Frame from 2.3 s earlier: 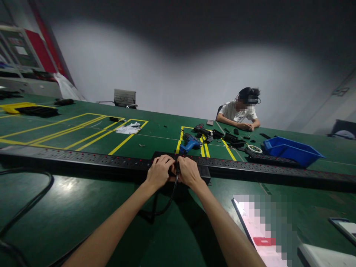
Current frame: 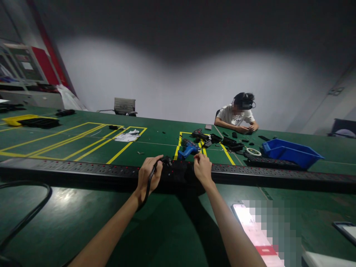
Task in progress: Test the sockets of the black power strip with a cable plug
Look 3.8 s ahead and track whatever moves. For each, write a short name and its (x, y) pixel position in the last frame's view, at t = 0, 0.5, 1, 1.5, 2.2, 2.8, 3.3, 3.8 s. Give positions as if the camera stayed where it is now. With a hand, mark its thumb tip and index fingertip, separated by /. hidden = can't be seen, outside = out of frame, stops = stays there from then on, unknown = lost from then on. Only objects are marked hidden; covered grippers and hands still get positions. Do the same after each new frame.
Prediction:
black cable plug: (166, 162) (170, 161) (172, 162) (174, 161) (174, 163) (174, 163) stops
left hand: (161, 161)/(163, 156) (169, 155)/(171, 156) (171, 158)/(174, 156) (177, 162)/(180, 157) (177, 164)/(178, 158) (176, 164)/(178, 158) (171, 165)/(174, 162) (168, 163)/(171, 162)
right hand: (197, 158)/(194, 158) (197, 160)/(194, 161) (197, 161)/(193, 162) (196, 161)/(193, 162) (197, 162)/(193, 163) (196, 163)/(193, 163) (173, 146)/(173, 149) (167, 144)/(168, 151)

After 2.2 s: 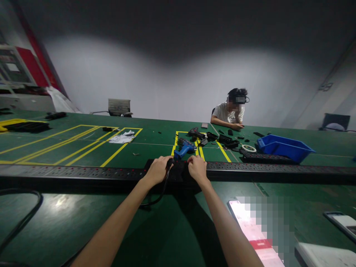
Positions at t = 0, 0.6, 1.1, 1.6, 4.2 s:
left hand: (172, 163)/(174, 158) (171, 164)/(173, 158) (166, 165)/(170, 161) (163, 163)/(166, 162) (166, 158)/(167, 160)
right hand: (192, 161)/(189, 162) (191, 161)/(189, 162) (167, 146)/(168, 149) (162, 144)/(164, 151) (167, 155)/(171, 156)

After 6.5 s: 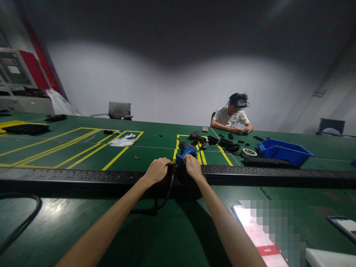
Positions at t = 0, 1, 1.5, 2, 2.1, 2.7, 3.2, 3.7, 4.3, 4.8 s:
right hand: (188, 154)/(185, 161) (184, 157)/(184, 163) (183, 158)/(184, 163) (180, 167)/(175, 162) (179, 170)/(174, 162) (175, 172)/(173, 163) (176, 170)/(173, 163) (173, 166)/(174, 164) (177, 172)/(173, 164) (175, 171)/(174, 163)

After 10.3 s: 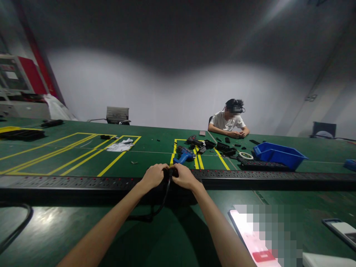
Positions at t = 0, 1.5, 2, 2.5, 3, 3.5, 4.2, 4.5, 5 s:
right hand: (174, 176)/(171, 169) (175, 171)/(170, 169) (168, 169)/(171, 170) (175, 172)/(171, 169) (169, 176)/(170, 168) (168, 174)/(170, 168) (168, 170)/(169, 169) (170, 169)/(169, 169) (168, 176)/(171, 168)

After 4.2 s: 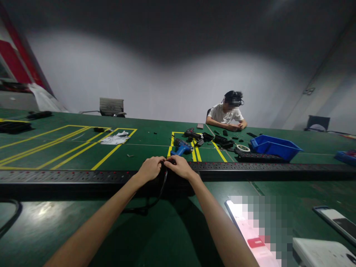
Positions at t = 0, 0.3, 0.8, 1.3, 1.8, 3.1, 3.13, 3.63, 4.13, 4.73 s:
black cable plug: (167, 164) (167, 164) (168, 164) (167, 164) (167, 164) (189, 167) (189, 168) (192, 172) (192, 175) (192, 175)
short black power strip: (169, 174) (169, 173) (169, 174) (170, 174) (170, 174) (173, 175) (173, 175) (174, 174) (177, 172) (175, 176)
right hand: (165, 163)/(166, 161) (167, 162)/(166, 161) (165, 168)/(168, 161) (167, 166)/(168, 162) (165, 164)/(167, 160) (191, 177)/(186, 165) (193, 177)/(186, 166) (200, 175)/(192, 171) (208, 177)/(199, 158) (212, 176)/(208, 164)

